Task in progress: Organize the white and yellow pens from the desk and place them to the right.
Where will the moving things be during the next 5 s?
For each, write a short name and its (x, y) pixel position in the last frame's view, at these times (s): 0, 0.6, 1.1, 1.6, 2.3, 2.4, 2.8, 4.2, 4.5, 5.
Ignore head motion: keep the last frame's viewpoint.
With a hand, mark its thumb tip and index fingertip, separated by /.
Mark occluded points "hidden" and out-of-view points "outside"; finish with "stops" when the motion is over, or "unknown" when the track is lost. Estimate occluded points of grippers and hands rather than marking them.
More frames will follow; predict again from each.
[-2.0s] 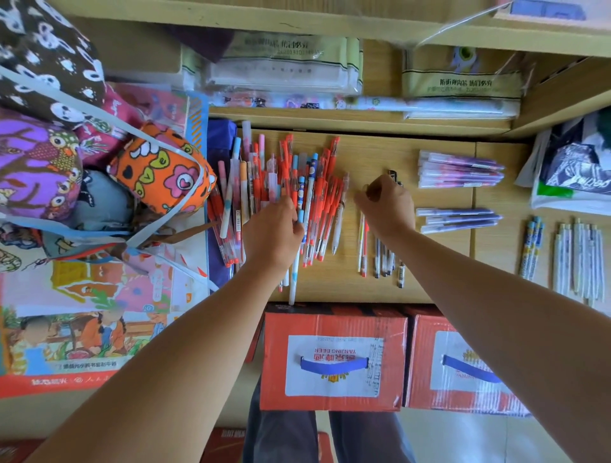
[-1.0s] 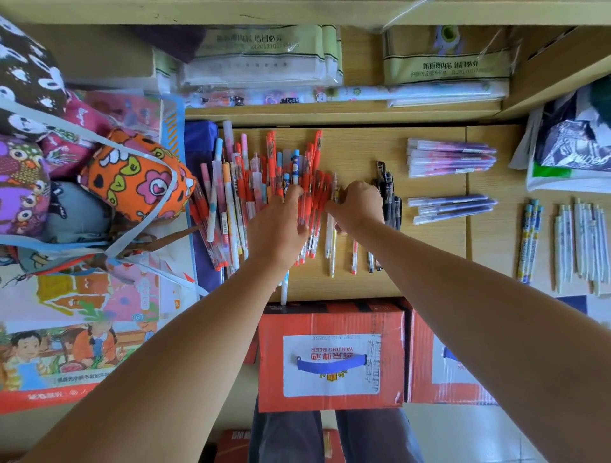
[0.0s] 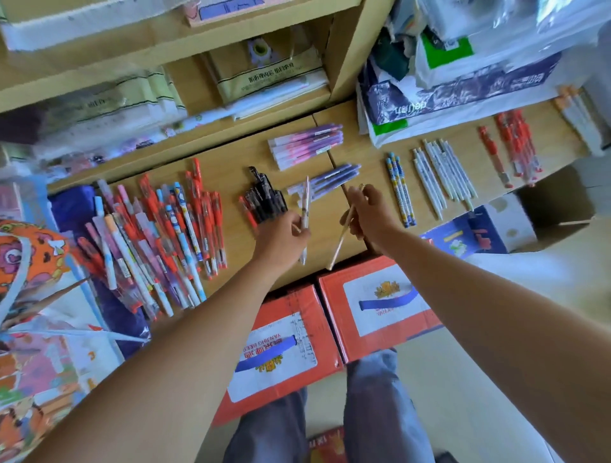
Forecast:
yellow and white pen: (346, 227) (385, 205) (387, 207) (383, 208) (379, 209) (379, 208) (378, 198) stops
white pen with clear cap: (305, 220) (353, 217) (345, 221) (338, 226) (328, 218) (328, 218) (325, 209) stops
blue and white patterned pens: (183, 224) (183, 224) (183, 224) (183, 224) (183, 224) (183, 224) (183, 224) (183, 224) (183, 224) (203, 232)
bunch of red pens: (207, 220) (207, 220) (207, 220) (207, 220) (207, 220) (207, 220) (207, 220) (185, 228) (177, 232) (130, 244)
left hand: (310, 226)/(306, 228) (355, 226)/(349, 227) (343, 230)/(338, 229) (341, 239)/(331, 243) (336, 225)/(331, 235) (338, 225)/(331, 234) (313, 231)/(306, 234) (192, 267)/(184, 266) (191, 266)/(186, 270) (186, 269)/(181, 276)
right hand: (352, 188)/(351, 202) (378, 192)/(382, 176) (385, 193)/(385, 178) (381, 198)/(383, 187) (378, 195)/(376, 186) (378, 195)/(377, 185) (344, 210)/(341, 204) (223, 248)/(213, 235) (218, 240)/(223, 232) (205, 244)/(219, 241)

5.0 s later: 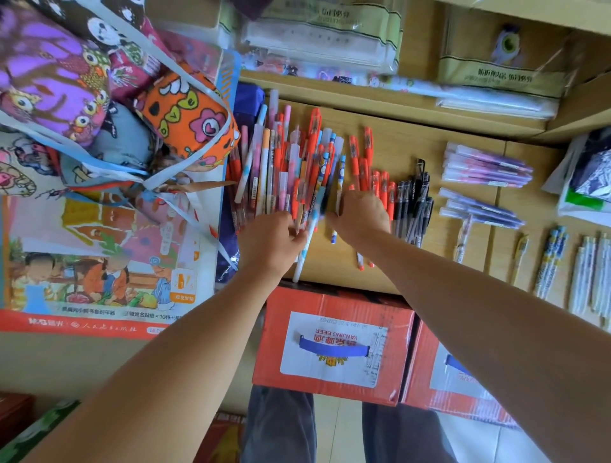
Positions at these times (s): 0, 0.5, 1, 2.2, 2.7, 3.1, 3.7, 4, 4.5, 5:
blue and white patterned pens: (338, 196) (305, 179) (288, 195) (280, 183) (283, 180) (288, 181) (302, 187) (284, 191) (279, 192) (315, 220)
left hand: (305, 222)/(293, 225) (310, 180)/(309, 204) (291, 199)/(291, 216) (285, 187)/(288, 203) (287, 188)/(289, 203) (290, 190)/(293, 205) (312, 193)/(317, 207) (284, 198)/(292, 211) (281, 198)/(289, 213) (312, 212)/(319, 224)
right hand: (329, 208)/(343, 213) (319, 210)/(317, 211) (330, 198)/(336, 191) (327, 164)/(338, 133) (335, 178)/(343, 150) (336, 176)/(359, 148) (331, 156)/(329, 165) (318, 189)/(330, 162) (321, 197)/(338, 197) (326, 198)/(331, 208)

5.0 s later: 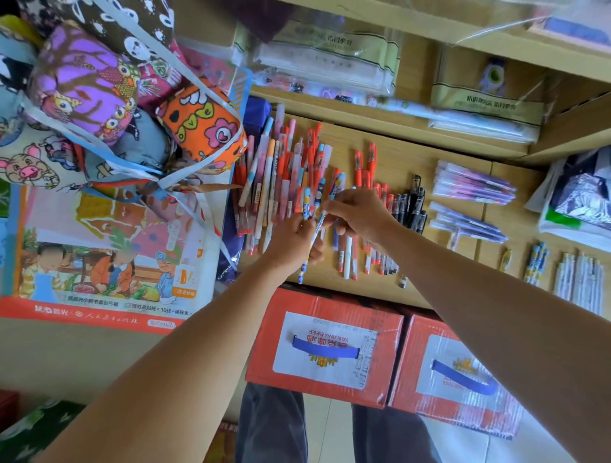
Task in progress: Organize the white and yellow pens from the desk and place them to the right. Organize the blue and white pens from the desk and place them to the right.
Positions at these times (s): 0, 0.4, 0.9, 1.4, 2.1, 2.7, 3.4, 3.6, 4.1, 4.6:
blue and white patterned pens: (313, 224) (305, 249) (376, 249) (526, 268) (536, 284) (525, 283) (530, 277) stops
left hand: (310, 218)/(317, 229) (311, 238)/(316, 254) (361, 268)/(361, 268) (506, 289)/(505, 303) (535, 297)/(524, 281) (539, 294)/(524, 274) (526, 276)/(524, 275) (479, 257)/(483, 261) (316, 239)/(321, 213) (299, 236)/(304, 220)
right hand: (324, 206)/(329, 215) (317, 208)/(321, 222) (382, 228)/(385, 238) (511, 270)/(520, 279) (540, 286)/(552, 278) (554, 283)/(556, 271) (547, 272)/(541, 264) (510, 255)/(505, 247) (355, 235)/(357, 238) (339, 228)/(352, 235)

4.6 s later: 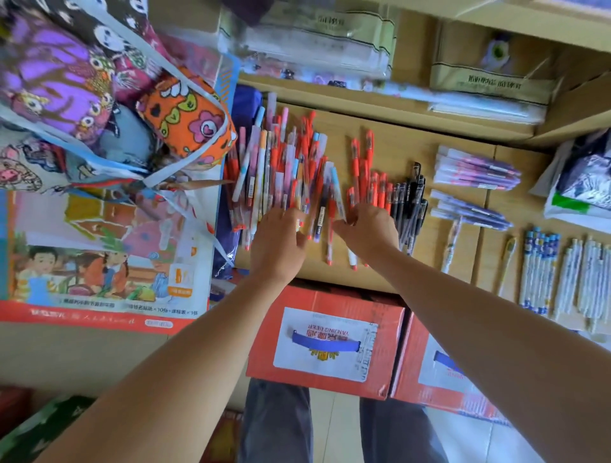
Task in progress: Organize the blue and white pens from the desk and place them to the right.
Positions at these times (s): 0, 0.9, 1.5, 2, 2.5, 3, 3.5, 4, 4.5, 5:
white pens with light blue caps: hidden hidden (282, 204) (265, 195) (293, 208) (268, 197) (262, 197) (268, 196) (268, 195) (324, 189)
white pen with orange cap: hidden (318, 204) (318, 204) (322, 201) (325, 199) (328, 198) (318, 195) (323, 186) (314, 194) (361, 209)
left hand: (296, 230)/(300, 213) (299, 218)/(302, 212) (270, 228)/(274, 233) (261, 235)/(266, 239) (275, 233)/(286, 236) (256, 235)/(264, 251) (270, 221)/(271, 232) (275, 218)/(273, 233) (275, 216)/(274, 228) (317, 211)/(319, 221)
right hand: (336, 221)/(350, 227) (333, 208)/(338, 202) (307, 210)/(299, 203) (286, 223)/(303, 234) (292, 215)/(299, 228) (323, 227)/(335, 230) (321, 215)/(320, 203) (320, 203)/(331, 212) (308, 219)/(327, 219) (336, 224)/(341, 232)

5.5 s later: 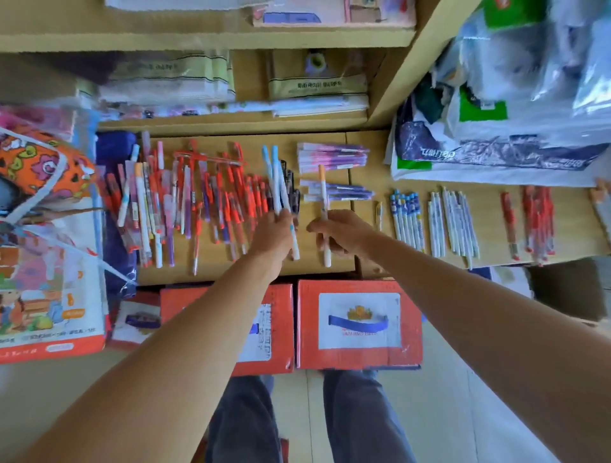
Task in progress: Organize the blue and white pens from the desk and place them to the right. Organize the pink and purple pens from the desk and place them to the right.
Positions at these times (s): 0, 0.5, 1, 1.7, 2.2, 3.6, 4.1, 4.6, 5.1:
white pens with light blue caps: (280, 196) (398, 201) (429, 220) (542, 211) (573, 215) (573, 221) (574, 216) (579, 214) (579, 214)
white pen with orange cap: (325, 216) (435, 224) (470, 242) (578, 236) (595, 221) (610, 221) (610, 221) (610, 221) hidden
small bunch of red pens: (533, 224) (533, 224) (533, 224) (533, 224) (533, 224) (522, 213) (525, 213) (528, 223) (528, 223)
left hand: (285, 205)/(292, 215) (405, 212)/(397, 230) (436, 230)/(431, 240) (546, 224)/(539, 238) (577, 226)/(574, 240) (533, 252)/(543, 225) (545, 245)/(548, 221) (507, 229)/(504, 224) (303, 271)/(301, 247)
right hand: (314, 224)/(312, 235) (433, 233)/(429, 241) (469, 246)/(467, 247) (583, 239)/(582, 242) (608, 236)/(609, 235) (566, 225)/(579, 211) (571, 202)/(575, 206) (532, 208)/(525, 205) (334, 253)/(325, 231)

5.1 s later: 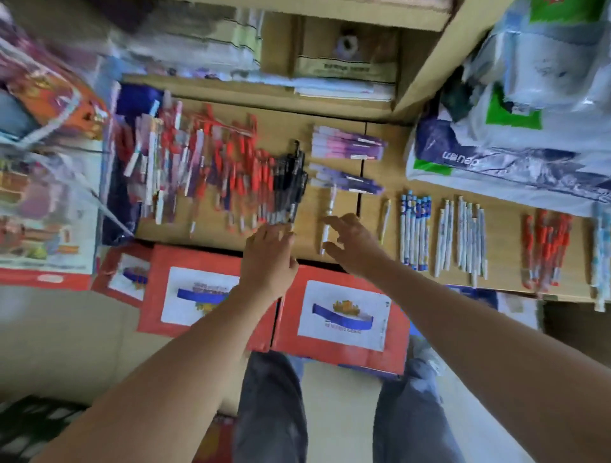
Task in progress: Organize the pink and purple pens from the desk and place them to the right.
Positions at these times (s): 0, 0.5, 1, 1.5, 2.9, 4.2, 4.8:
white pen with clear cap: (327, 221) (327, 221) (319, 222) (312, 206) stops
bunch of red pens: (250, 183) (250, 183) (248, 177) (242, 162) stops
pink and purple pens: hidden (197, 166) (197, 166) (197, 166) (197, 166) (209, 172) (188, 161)
dark purple pens with frosted caps: hidden (226, 180) (226, 180) (226, 180) (222, 185) (225, 165) (221, 167)
left hand: (289, 253)/(292, 229) (240, 240)/(247, 226) (230, 215)/(237, 196) (225, 217)/(235, 223) (180, 201)/(168, 207) (196, 182)/(186, 188) (178, 169)/(177, 190)
right hand: (325, 241)/(320, 217) (295, 220)/(297, 202) (288, 202)/(289, 184) (248, 190)/(235, 168) (217, 194)/(229, 197) (216, 173)/(217, 174) (209, 173)/(218, 184)

